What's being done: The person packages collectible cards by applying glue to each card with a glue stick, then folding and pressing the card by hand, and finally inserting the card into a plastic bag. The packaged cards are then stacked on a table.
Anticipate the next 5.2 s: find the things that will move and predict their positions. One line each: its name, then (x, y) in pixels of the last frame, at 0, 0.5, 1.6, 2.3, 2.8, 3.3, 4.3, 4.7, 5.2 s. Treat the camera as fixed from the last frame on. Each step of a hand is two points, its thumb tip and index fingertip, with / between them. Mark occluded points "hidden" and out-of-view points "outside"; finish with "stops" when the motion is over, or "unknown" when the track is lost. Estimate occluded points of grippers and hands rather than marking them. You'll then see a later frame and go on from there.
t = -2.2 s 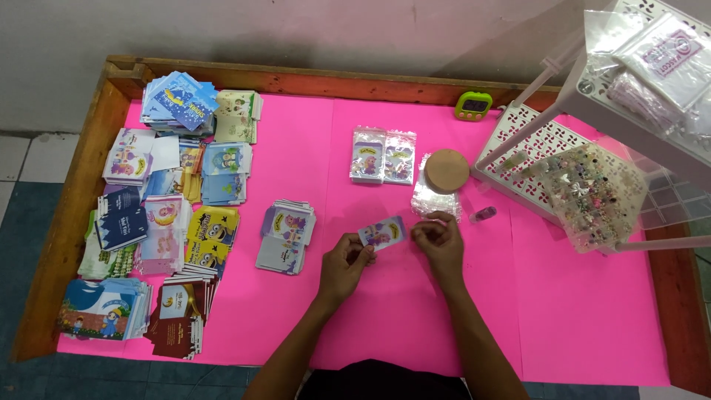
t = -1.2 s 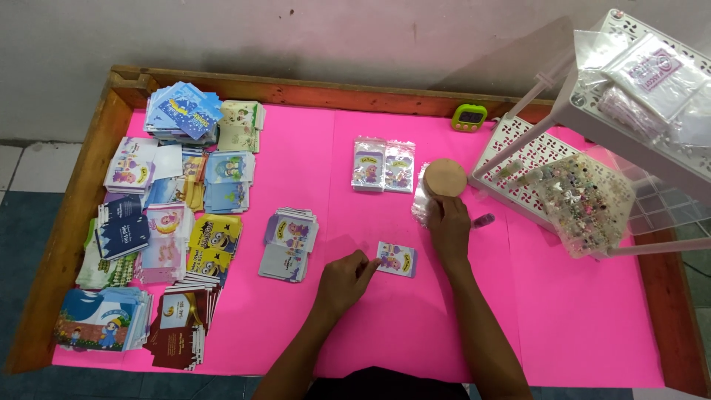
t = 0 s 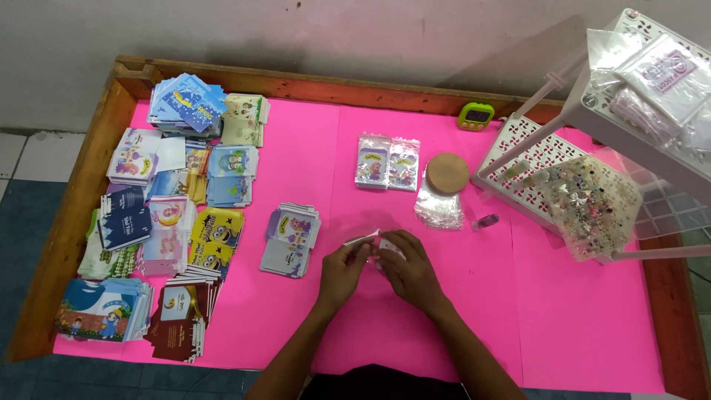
clear plastic bag: (364, 243) (346, 236) (370, 243) (369, 233) (373, 235) (385, 244) (392, 251) stops
left hand: (368, 247)/(372, 241) (356, 241)/(351, 227) (367, 245)/(369, 234) (371, 245)/(366, 231) (383, 255)/(375, 238) (378, 253)/(372, 254) (372, 246)/(369, 242) (366, 244)/(367, 241) (365, 243)/(366, 241)
right hand: (380, 259)/(376, 250) (393, 270)/(398, 246) (387, 262)/(389, 253) (396, 258)/(391, 252) (396, 256)/(390, 249) (393, 259)/(399, 248) (393, 255)/(396, 258) (393, 254)/(396, 256) (391, 259)/(396, 259)

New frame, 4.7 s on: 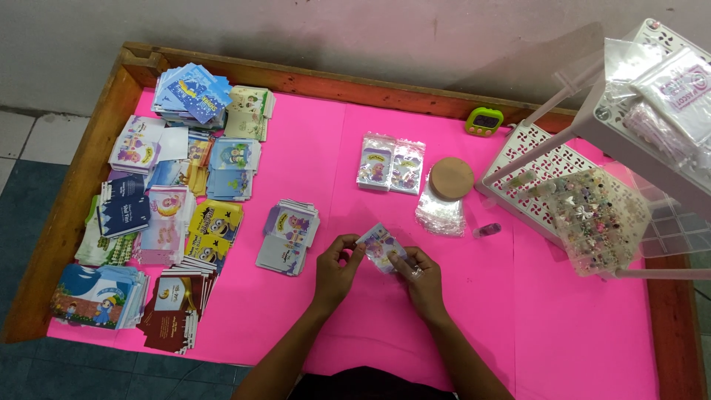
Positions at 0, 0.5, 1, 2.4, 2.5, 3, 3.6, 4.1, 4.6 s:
folded purple cartoon card: (382, 248) (382, 251) (381, 252) (378, 245) (381, 250) (372, 277) (353, 259) (387, 241) (394, 249)
clear plastic bag: (389, 253) (389, 257) (389, 258) (379, 236) (382, 242) (373, 268) (353, 259) (387, 232) (395, 243)
left hand: (363, 245)/(364, 242) (362, 245)/(363, 243) (361, 245)/(363, 243) (381, 262)/(367, 252) (387, 265)/(372, 252) (386, 263)/(381, 258) (355, 236)/(353, 236) (380, 256)/(376, 254) (382, 257)/(380, 254)
right hand: (390, 257)/(393, 259) (388, 262)/(393, 262) (386, 264)/(392, 262) (392, 259)/(389, 249) (394, 257)/(391, 253) (384, 267)/(379, 274) (383, 269)/(380, 269) (388, 259)/(387, 260) (382, 268)/(386, 256)

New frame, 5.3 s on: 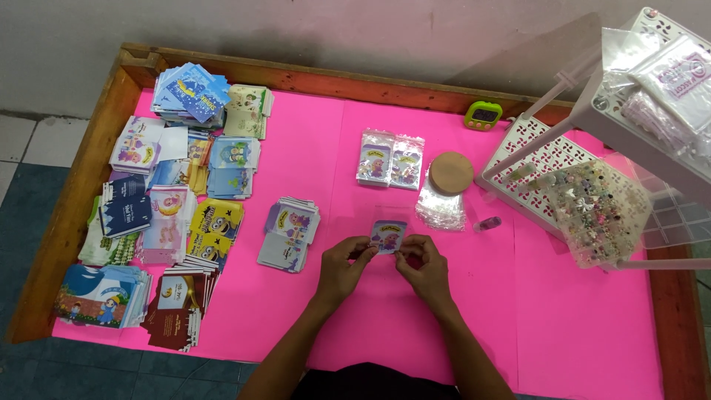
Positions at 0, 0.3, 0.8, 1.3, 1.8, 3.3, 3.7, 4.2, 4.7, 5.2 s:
folded purple cartoon card: (387, 237) (382, 234) (395, 253) (407, 263) (396, 241) (387, 235) (403, 218) (407, 171) stops
clear plastic bag: (388, 231) (382, 226) (397, 250) (408, 261) (397, 237) (387, 231) (404, 213) (407, 165) stops
left hand: (376, 248)/(371, 242) (374, 248)/(369, 243) (374, 250)/(375, 251) (387, 262)/(387, 264) (379, 251)/(380, 248) (379, 251)/(377, 246) (379, 253)/(378, 244) (388, 265)/(390, 253) (390, 267)/(392, 255) (392, 269)/(396, 259)
right hand: (397, 257)/(403, 243) (396, 258)/(398, 242) (389, 259)/(398, 240) (391, 257)/(397, 254) (403, 249)/(399, 247) (398, 252)/(400, 244) (415, 237)/(423, 227) (417, 185)/(423, 176) stops

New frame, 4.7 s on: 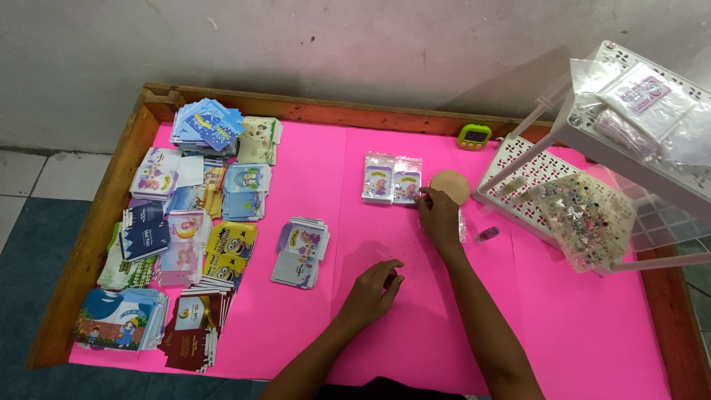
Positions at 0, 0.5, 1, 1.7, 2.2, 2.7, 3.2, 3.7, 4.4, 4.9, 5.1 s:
unfolded cartoon card with white back: (299, 254) (299, 254) (299, 254) (297, 244) (301, 244) (393, 292) (390, 279) (393, 289) (392, 293) (394, 297) (395, 299)
left hand: (399, 274)/(401, 263) (402, 277)/(405, 267) (360, 250)/(362, 242) (317, 251)/(312, 249) (324, 244)/(318, 251) (394, 268)/(391, 267) (389, 261)/(387, 262) (394, 271)/(394, 269) (388, 273)/(389, 273) stops
right hand: (416, 198)/(421, 192) (415, 197)/(422, 188) (392, 257)/(393, 251) (386, 271)/(387, 265) (387, 273)/(388, 264) (429, 250)/(415, 249) (406, 261)/(402, 264) (400, 278)/(402, 276) (406, 282)/(419, 284) (400, 281)/(408, 284) (401, 284)/(413, 287)

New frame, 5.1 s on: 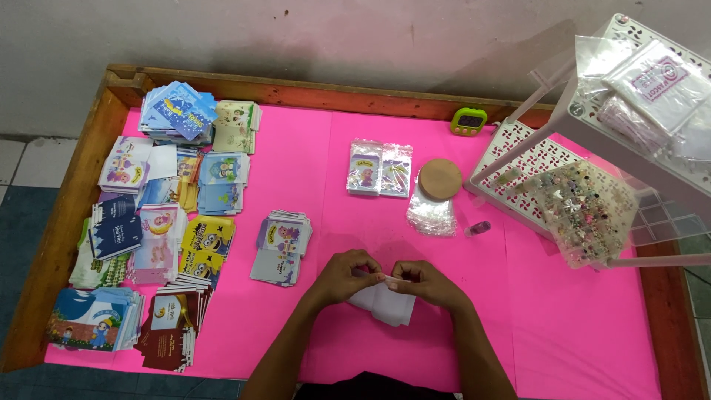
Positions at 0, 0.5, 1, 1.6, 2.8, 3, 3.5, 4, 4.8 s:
unfolded cartoon card with white back: (383, 301) (381, 298) (389, 259) (390, 239) (373, 249) (374, 254) (362, 231) (363, 232) (369, 239)
small purple glue stick: (479, 228) (479, 228) (479, 228) (479, 228) (479, 228) (476, 228) (401, 258) (392, 267) (394, 267)
left hand: (379, 277)/(379, 276) (377, 279)/(377, 277) (381, 261)/(348, 225) (386, 262)/(362, 227) (371, 257)/(380, 248) (370, 260)/(377, 250) (367, 255)/(367, 228) (365, 258)/(369, 230) (367, 263)/(374, 234)
right hand: (390, 286)/(402, 290) (396, 280)/(393, 272) (400, 255)/(399, 250) (386, 263)/(400, 240) (467, 230)/(502, 237) (465, 230)/(480, 230) (394, 260)/(400, 252) (384, 270)/(387, 262) (386, 267)/(390, 263)

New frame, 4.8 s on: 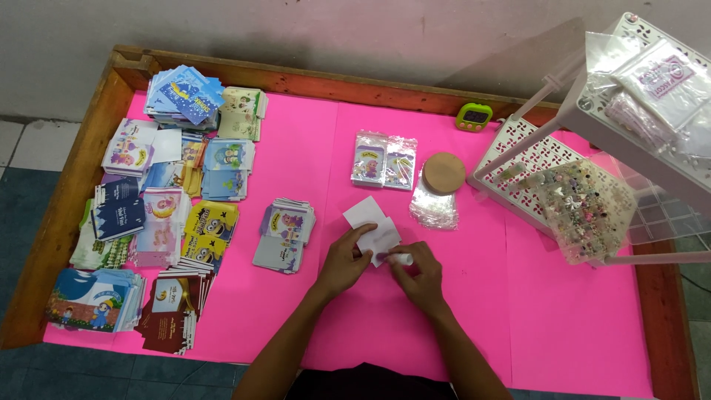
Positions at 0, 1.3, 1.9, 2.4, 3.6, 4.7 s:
unfolded cartoon card with white back: (372, 229) (381, 246) (372, 232) (370, 234) (375, 241) (372, 233)
small purple glue stick: (396, 258) (412, 247) (402, 253) (407, 251) (406, 256) (394, 261)
left hand: (370, 252)/(377, 224) (370, 268)/(382, 242) (360, 252)/(373, 230) (359, 254)/(372, 230) (366, 258)/(376, 233) (363, 253)/(372, 227)
right hand: (389, 257)/(393, 253) (406, 244)/(412, 242) (394, 251)/(399, 248) (398, 245)/(404, 245) (395, 252)/(400, 252) (383, 258)/(388, 253)

